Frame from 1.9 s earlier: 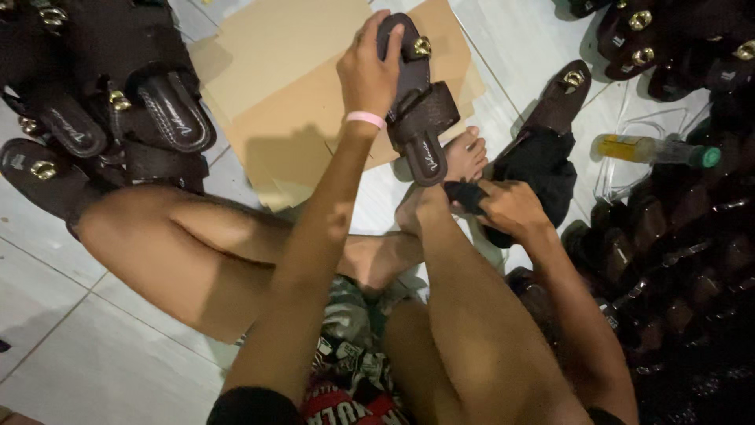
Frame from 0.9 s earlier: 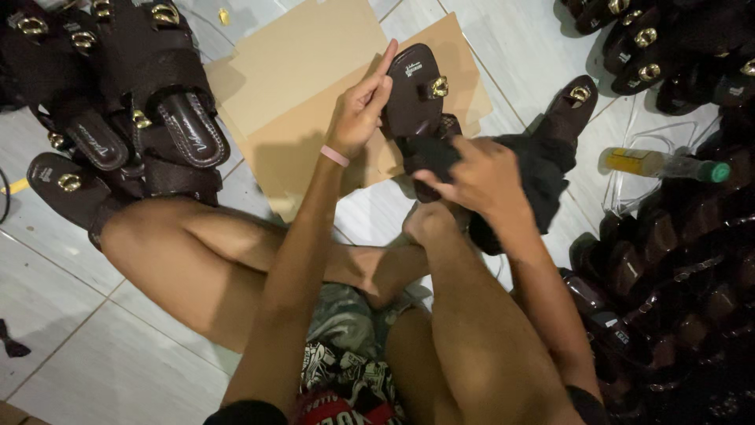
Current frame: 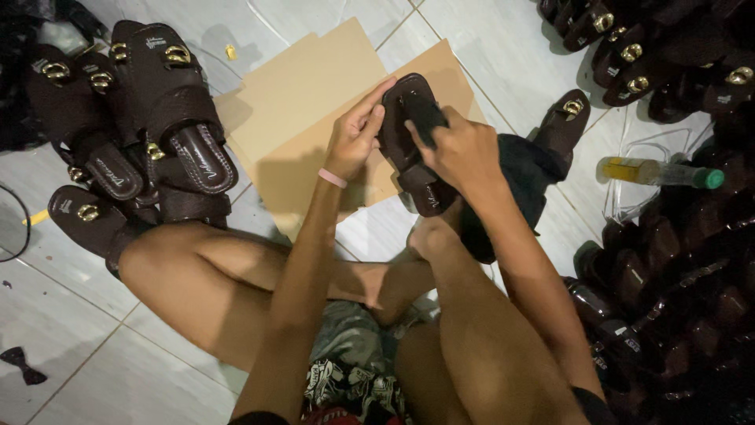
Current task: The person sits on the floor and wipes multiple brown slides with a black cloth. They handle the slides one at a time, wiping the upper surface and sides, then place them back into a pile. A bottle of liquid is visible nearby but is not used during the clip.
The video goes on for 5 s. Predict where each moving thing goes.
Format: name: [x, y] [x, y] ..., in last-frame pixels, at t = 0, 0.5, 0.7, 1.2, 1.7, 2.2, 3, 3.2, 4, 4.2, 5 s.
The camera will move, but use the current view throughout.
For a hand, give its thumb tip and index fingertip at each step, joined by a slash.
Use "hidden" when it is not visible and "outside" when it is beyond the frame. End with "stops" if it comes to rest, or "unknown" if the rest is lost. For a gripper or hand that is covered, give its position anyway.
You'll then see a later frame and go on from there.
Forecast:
black cloth: [513, 189] [506, 186] [519, 188] [510, 210] [521, 198] [508, 211] [477, 187] [475, 177] [472, 184] [476, 185] [488, 200]
brown slide with gold buckle: [416, 144] [419, 143] [411, 132] outside stops
brown slide with gold buckle: [559, 132] [559, 132] [559, 132] [559, 132] [525, 118] [349, 45] [381, 94] [390, 90] [388, 94] [407, 100] [428, 160]
left hand: [382, 107]/[390, 82] [390, 118]/[388, 80] [390, 114]/[365, 62] outside [473, 168]/[472, 108] [319, 71]/[377, 55] [340, 118]/[411, 108] [342, 113]/[404, 99] [340, 106]/[402, 97] [365, 130]/[402, 112] [369, 175]/[405, 149]
right hand: [411, 125]/[441, 133] [443, 106]/[466, 125] [549, 159]/[568, 151] [541, 187]/[556, 194] [528, 168]/[548, 151] [645, 226]/[658, 219] [422, 222]/[445, 208] [426, 199]/[445, 182] [437, 225]/[460, 218] [453, 249]/[463, 231] [471, 223]/[506, 209]

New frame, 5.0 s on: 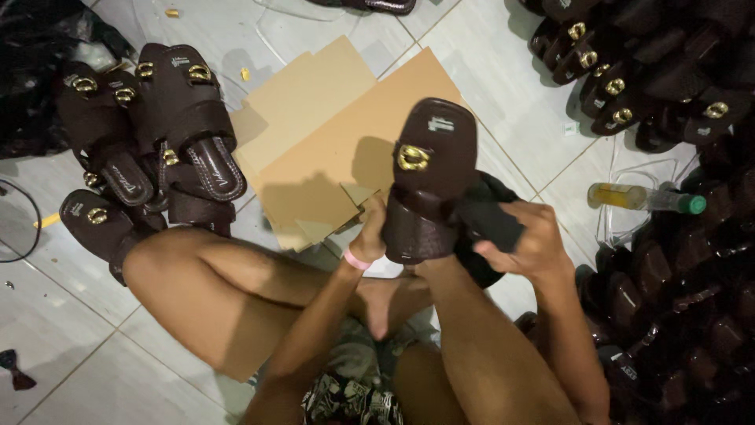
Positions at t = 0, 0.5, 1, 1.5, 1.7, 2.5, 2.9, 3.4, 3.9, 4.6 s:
black cloth: [486, 224] [484, 224] [498, 220] [473, 239] [460, 234] [451, 231] [496, 234] [521, 228] [511, 216] [503, 213]
brown slide with gold buckle: [429, 183] [436, 194] [383, 34] outside stops
brown slide with gold buckle: hidden hidden hidden hidden hidden hidden [383, 133] [408, 146] stops
brown slide with gold buckle: hidden hidden hidden [624, 76] [624, 76] [434, 184] [359, 227] [318, 164] stops
left hand: [372, 196]/[408, 173] [383, 239]/[427, 190] [373, 54]/[345, 17] [505, 166]/[507, 122] [542, 150]/[599, 93] unknown
right hand: [470, 246]/[504, 234] [464, 205]/[499, 195] [531, 216]/[531, 216] [481, 256]/[473, 266] [463, 257]/[457, 261] [453, 254]/[446, 260] [456, 195]/[447, 198] [530, 239]/[525, 234] [427, 210]/[451, 223] [423, 215]/[439, 211]

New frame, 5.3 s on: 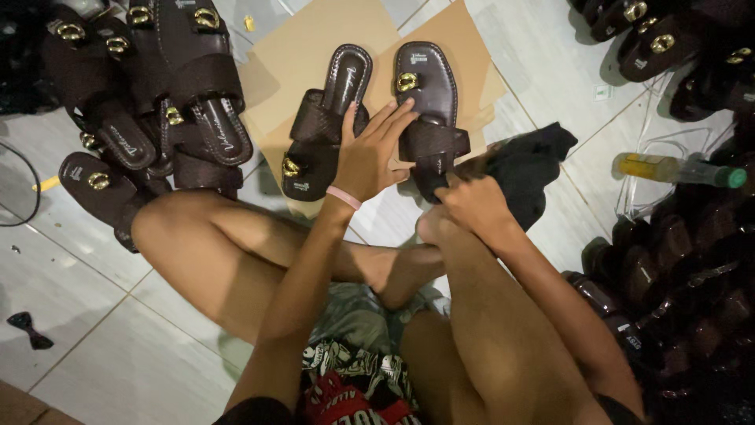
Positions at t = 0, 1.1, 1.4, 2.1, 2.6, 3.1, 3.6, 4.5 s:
brown slide with gold buckle: [326, 123] [326, 123] [326, 123] [326, 123] [326, 123] [325, 121] [385, 155] [386, 109]
left hand: [411, 175]/[413, 116] [430, 165]/[413, 115] [421, 160]/[414, 116] [420, 172]/[427, 150] [413, 171]/[424, 139] [372, 102]/[339, 78] [361, 166]/[364, 117] [382, 147]/[363, 126]
right hand: [447, 203]/[453, 196] [487, 213]/[489, 195] [470, 195]/[483, 186] [484, 177]/[491, 164] [438, 106]/[467, 117] [487, 121]/[515, 138] [453, 176]/[461, 166] [422, 179]/[442, 179]

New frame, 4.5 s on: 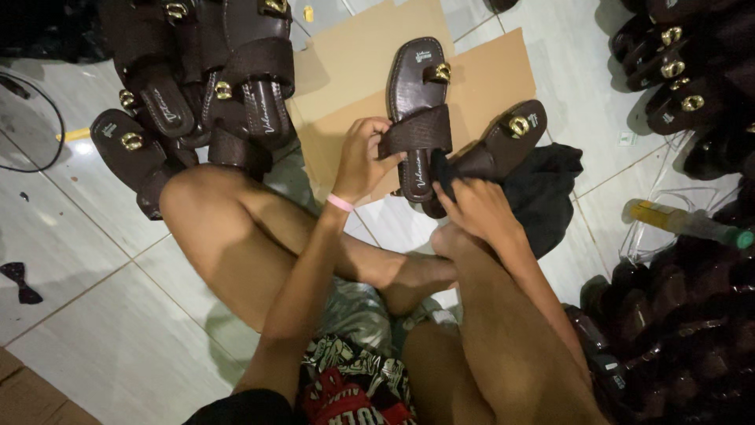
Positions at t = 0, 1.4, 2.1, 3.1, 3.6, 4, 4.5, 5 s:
black cloth: [537, 195] [536, 190] [535, 194] [497, 238] [467, 238] [465, 232] [497, 233] [514, 236]
brown slide with gold buckle: [419, 118] [431, 130] outside stops
brown slide with gold buckle: hidden hidden hidden outside [748, 124] outside [479, 108] [480, 154]
brown slide with gold buckle: hidden hidden hidden hidden hidden hidden outside [503, 41]
left hand: [404, 154]/[390, 131] [408, 178]/[426, 161] [463, 185]/[476, 129] [527, 71]/[540, 15] [691, 168]/[680, 131] [743, 85]/outside [402, 163]/[407, 129] [492, 89]/[501, 31]
right hand: [438, 191]/[457, 195] [451, 184]/[469, 187] [518, 188]/[508, 195] [525, 263]/[515, 260] [486, 257]/[482, 258] [477, 249]/[474, 248] [484, 207]/[487, 203] [481, 167]/[493, 161]

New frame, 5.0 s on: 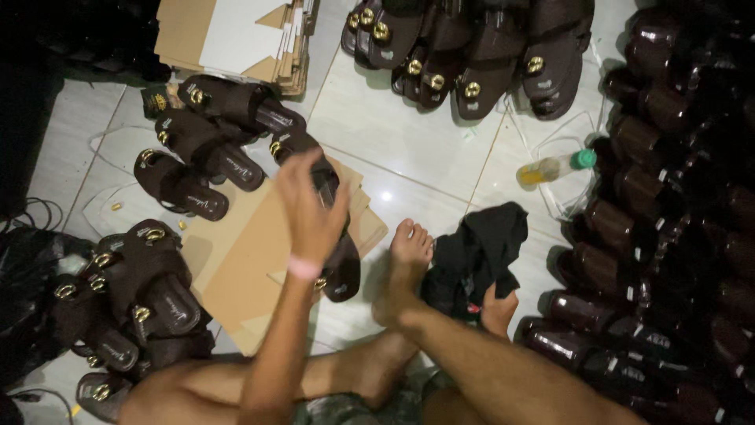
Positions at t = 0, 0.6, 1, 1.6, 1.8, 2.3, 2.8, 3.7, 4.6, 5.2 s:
black cloth: [474, 260] [457, 284] [461, 278] [486, 249] [491, 243] [520, 236] [527, 215] [519, 219] [494, 207] [504, 214]
brown slide with gold buckle: [337, 254] [337, 254] [337, 254] [337, 254] [337, 254] [337, 254] [337, 254] [337, 254] [337, 254] [280, 253]
brown slide with gold buckle: hidden outside outside [316, 265] [306, 252] [266, 261] [266, 261] [323, 271] [284, 279] [284, 279]
brown slide with gold buckle: [395, 31] [381, 10] [389, 11] [246, 342] [277, 356] [318, 372] [200, 327] [208, 329] stops
plastic bottle with green cap: [554, 169] [554, 169] [554, 169] [554, 169] [554, 169] [554, 169] [554, 169] [552, 173] [451, 165] [451, 165]
left hand: [346, 185]/[315, 154] [379, 10]/outside outside [249, 332]/[244, 343] [270, 346]/[262, 346] [313, 377]/[322, 358] [206, 325]/[191, 292] [325, 285]/[312, 258] [361, 264]/[332, 227] [296, 282]/[276, 273]
right hand: [407, 225]/[412, 215] [464, 289]/[472, 282] [448, 279]/[462, 272] [391, 228]/[415, 219] [398, 232]/[425, 224] [606, 213]/[631, 221] [591, 140]/[628, 127] [626, 146]/[602, 131] [495, 148]/[506, 142] [520, 170]/[538, 166]

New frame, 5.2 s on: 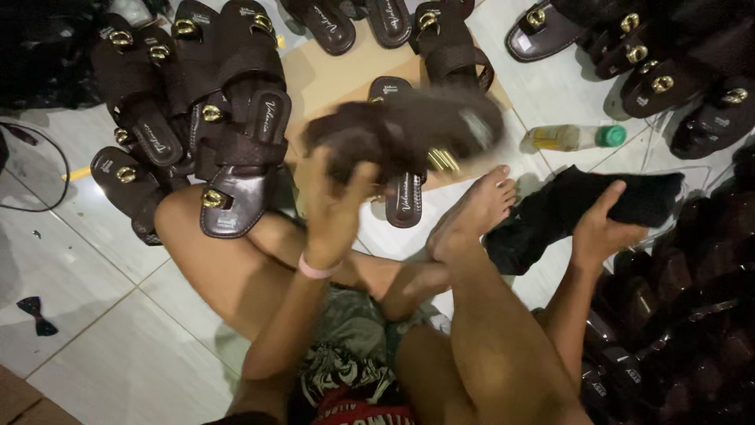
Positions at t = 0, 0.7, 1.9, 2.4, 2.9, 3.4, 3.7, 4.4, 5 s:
black cloth: [566, 213] [524, 206] [520, 201] [521, 201] [524, 200] [526, 199] [525, 200] [508, 202] [506, 202]
brown slide with gold buckle: [407, 132] [341, 148] [357, 148] [357, 148] [359, 169] [360, 168] [358, 167] [373, 151] [375, 150]
brown slide with gold buckle: [400, 171] [400, 171] [415, 150] [414, 152] [414, 172] [416, 172] [420, 165] stops
left hand: [376, 169]/[356, 148] [380, 175]/[363, 176] [385, 175]/[379, 182] [385, 177]/[378, 181] [381, 212]/[373, 218] [382, 212]/[374, 213] [369, 224]/[356, 213] [395, 219]/[351, 179] [401, 224]/[358, 191]
right hand: [616, 182]/[631, 187] [440, 226]/[456, 219] [432, 218]/[455, 217] [457, 216]/[474, 216] [444, 193]/[459, 186] [446, 171]/[464, 173] [457, 210]/[472, 202] [420, 241]/[432, 237] [411, 237]/[428, 235]

